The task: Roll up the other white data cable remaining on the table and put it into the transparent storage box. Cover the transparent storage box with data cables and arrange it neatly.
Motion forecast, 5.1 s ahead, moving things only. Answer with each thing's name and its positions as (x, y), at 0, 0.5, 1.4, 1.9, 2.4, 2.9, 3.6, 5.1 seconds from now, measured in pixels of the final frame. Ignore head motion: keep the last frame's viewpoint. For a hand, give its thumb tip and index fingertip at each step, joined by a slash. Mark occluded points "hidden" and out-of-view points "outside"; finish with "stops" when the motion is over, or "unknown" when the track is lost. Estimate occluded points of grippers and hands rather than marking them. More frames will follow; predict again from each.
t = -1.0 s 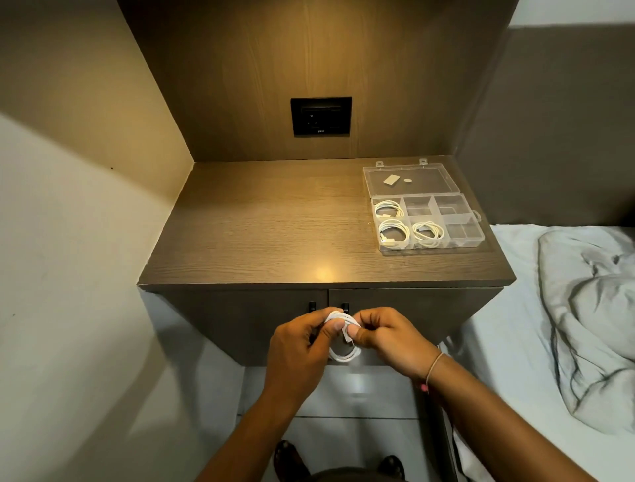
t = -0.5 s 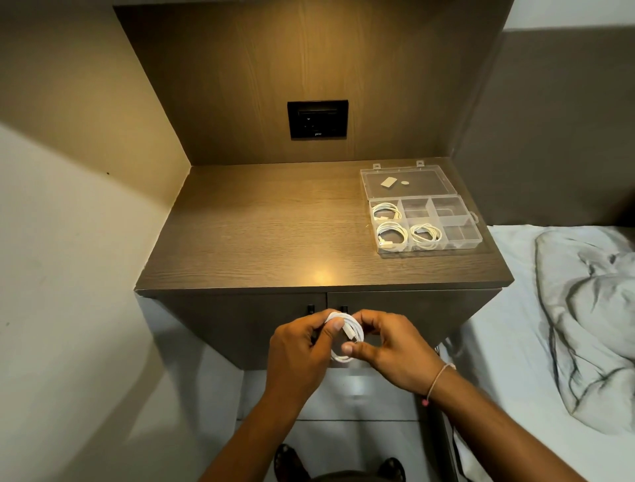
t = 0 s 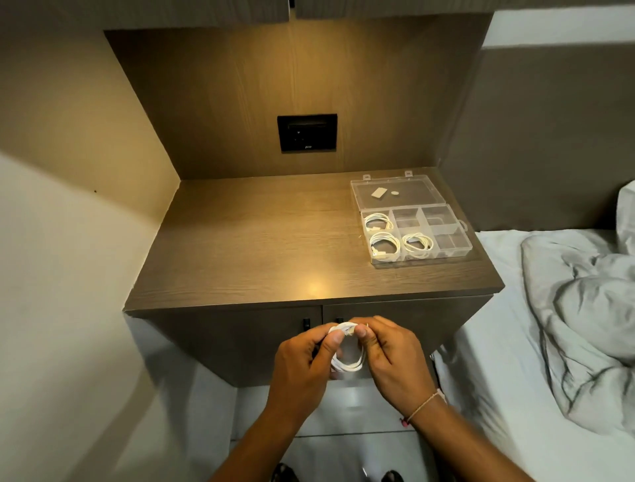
coiled white data cable: (347, 347) (347, 328) (427, 208) (416, 209) (413, 217) (412, 216) (408, 210) (408, 210)
left hand: (338, 335)/(345, 327) (342, 336)/(353, 322) (411, 213)/(405, 205) (403, 211)/(397, 203) (401, 219)/(397, 209) (410, 224)/(399, 211) (382, 196)/(374, 185) (369, 198)/(363, 201)
right hand: (359, 323)/(346, 323) (365, 313)/(354, 313) (435, 202)/(431, 206) (417, 205)/(416, 209) (412, 217)/(415, 214) (408, 220)/(412, 210) (420, 201)/(418, 197) (442, 200)/(450, 189)

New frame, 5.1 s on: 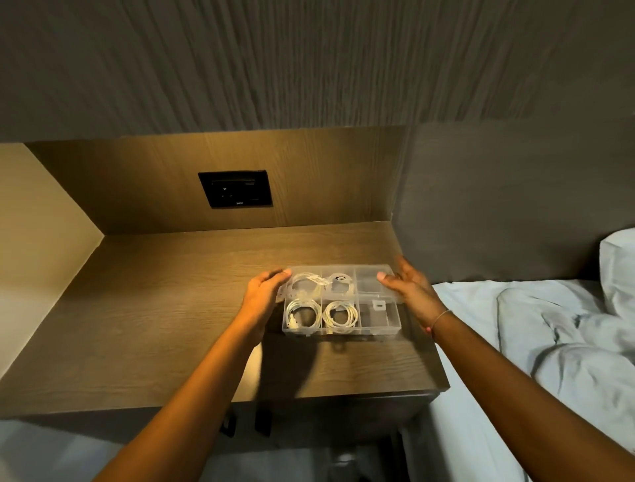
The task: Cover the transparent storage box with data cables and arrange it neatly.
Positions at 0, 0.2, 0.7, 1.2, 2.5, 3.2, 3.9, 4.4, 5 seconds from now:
coiled white data cable: (339, 284) (339, 284) (339, 284) (339, 284) (339, 284) (339, 284) (339, 284) (334, 235) (333, 229)
transparent compartment storage box: (340, 301) (340, 301) (342, 300) (344, 301) (340, 300) (342, 299) (339, 290) (337, 246) (336, 238)
left hand: (290, 272)/(289, 271) (301, 293)/(288, 278) (310, 316)/(301, 293) (311, 333)/(310, 311) (311, 335)/(313, 302) (310, 336)/(315, 308) (317, 344)/(304, 305) (319, 287)/(307, 255) (317, 275)/(300, 241)
right hand: (376, 274)/(392, 256) (378, 282)/(395, 263) (384, 318)/(405, 300) (374, 330)/(384, 304) (374, 329)/(371, 295) (374, 329)/(373, 297) (364, 334)/(373, 298) (355, 282)/(364, 252) (355, 268)/(364, 236)

